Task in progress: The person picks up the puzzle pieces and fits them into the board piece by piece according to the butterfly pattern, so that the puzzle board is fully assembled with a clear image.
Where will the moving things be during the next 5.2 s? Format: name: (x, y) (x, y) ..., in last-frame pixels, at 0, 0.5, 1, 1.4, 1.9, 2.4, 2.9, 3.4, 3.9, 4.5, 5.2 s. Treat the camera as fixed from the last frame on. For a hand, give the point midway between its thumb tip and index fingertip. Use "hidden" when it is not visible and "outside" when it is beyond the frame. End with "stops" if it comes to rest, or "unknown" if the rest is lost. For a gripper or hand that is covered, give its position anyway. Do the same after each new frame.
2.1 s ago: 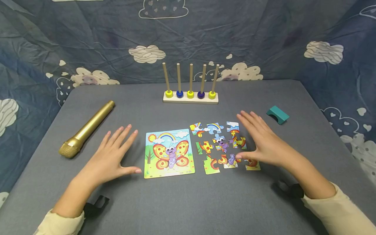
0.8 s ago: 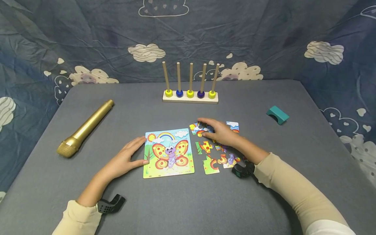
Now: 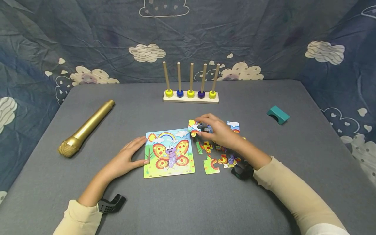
sun corner puzzle piece: (195, 127) (166, 141) (161, 144) (156, 140) stops
rainbow puzzle piece: (209, 129) (209, 129) (209, 129) (209, 129) (209, 129) (209, 129) (209, 129) (209, 129) (213, 126) (192, 127) (166, 138)
right hand: (201, 127) (174, 141) (167, 144) (162, 141) (162, 140) (183, 122) (219, 116) (221, 125) (221, 126) (201, 130) (175, 139)

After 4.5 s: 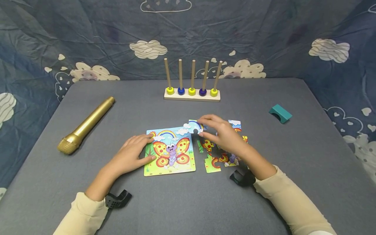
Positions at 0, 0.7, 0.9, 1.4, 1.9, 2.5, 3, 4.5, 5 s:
rainbow puzzle piece: (194, 126) (167, 137) stops
cloud corner puzzle piece: (236, 125) (236, 125) (236, 125) (236, 125) (236, 125) (236, 125) (236, 125) (205, 125) (184, 136)
left hand: (160, 148) (163, 145) (165, 146) (166, 147) (166, 147) (166, 147) (166, 146) (173, 145) (179, 146)
right hand: (203, 128) (176, 137) (175, 136) (175, 138) (190, 126) (236, 117) (240, 122) (211, 126) (190, 135)

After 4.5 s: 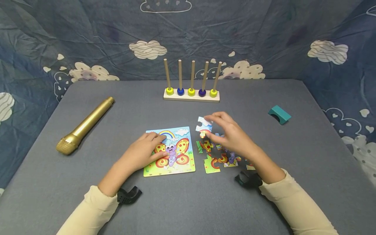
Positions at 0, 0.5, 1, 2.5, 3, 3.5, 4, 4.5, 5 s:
butterfly puzzle board: (169, 151) (169, 151) (169, 151) (169, 151) (169, 151) (169, 151) (171, 150) (179, 147) (179, 146)
cloud corner puzzle piece: (204, 126) (183, 137) (181, 135) (192, 129) stops
tree and wing puzzle piece: (204, 146) (204, 146) (204, 146) (204, 146) (204, 146) (205, 145) (204, 143) (182, 141) (168, 145)
left hand: (173, 146) (178, 147) (181, 147) (170, 145) (157, 148) (155, 153) (158, 152) (164, 148) (165, 146)
right hand: (210, 127) (189, 136) (187, 135) (209, 135) (213, 142) (211, 145) (210, 144) (190, 142) (175, 145)

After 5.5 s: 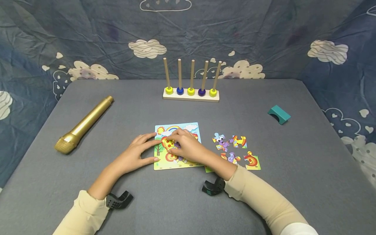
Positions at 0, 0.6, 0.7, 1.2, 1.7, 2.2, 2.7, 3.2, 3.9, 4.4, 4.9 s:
butterfly face puzzle piece: (221, 141) (221, 141) (221, 141) (221, 141) (221, 141) (221, 140) (223, 138) (201, 141) (180, 144) stops
right hand: (173, 145) (175, 146) (180, 142) (219, 136) (226, 139) (227, 141) (227, 140) (205, 141) (182, 145) (182, 145) (187, 142)

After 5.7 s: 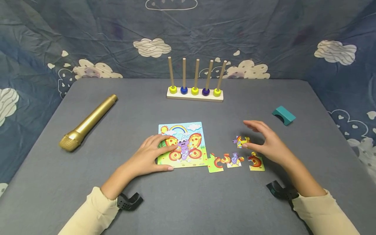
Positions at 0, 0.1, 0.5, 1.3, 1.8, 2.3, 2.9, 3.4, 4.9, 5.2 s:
spotted wing puzzle piece: (242, 141) (242, 141) (242, 141) (235, 139) (200, 142) (196, 143) (196, 143) (211, 137) stops
right hand: (247, 134) (248, 136) (249, 140) (239, 141) (206, 143) (199, 144) (199, 145) (211, 148) (220, 164) (215, 158)

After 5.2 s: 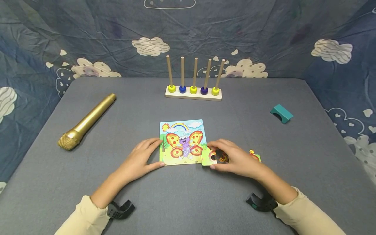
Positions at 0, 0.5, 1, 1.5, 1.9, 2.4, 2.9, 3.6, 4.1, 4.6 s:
butterfly puzzle board: (183, 142) (195, 138) stops
green corner puzzle piece: (209, 157) (187, 151) stops
butterfly tail puzzle piece: (224, 159) (224, 159) (224, 159) (224, 159) (224, 159) (224, 159) (224, 159) (233, 162) (208, 149) (199, 147)
left hand: (170, 151) (182, 146) (185, 149) (186, 152) (185, 152) unknown
right hand: (213, 156) (193, 149) (189, 147) (190, 147) (206, 139) (234, 147) (235, 155) (235, 163) (212, 152) (200, 149)

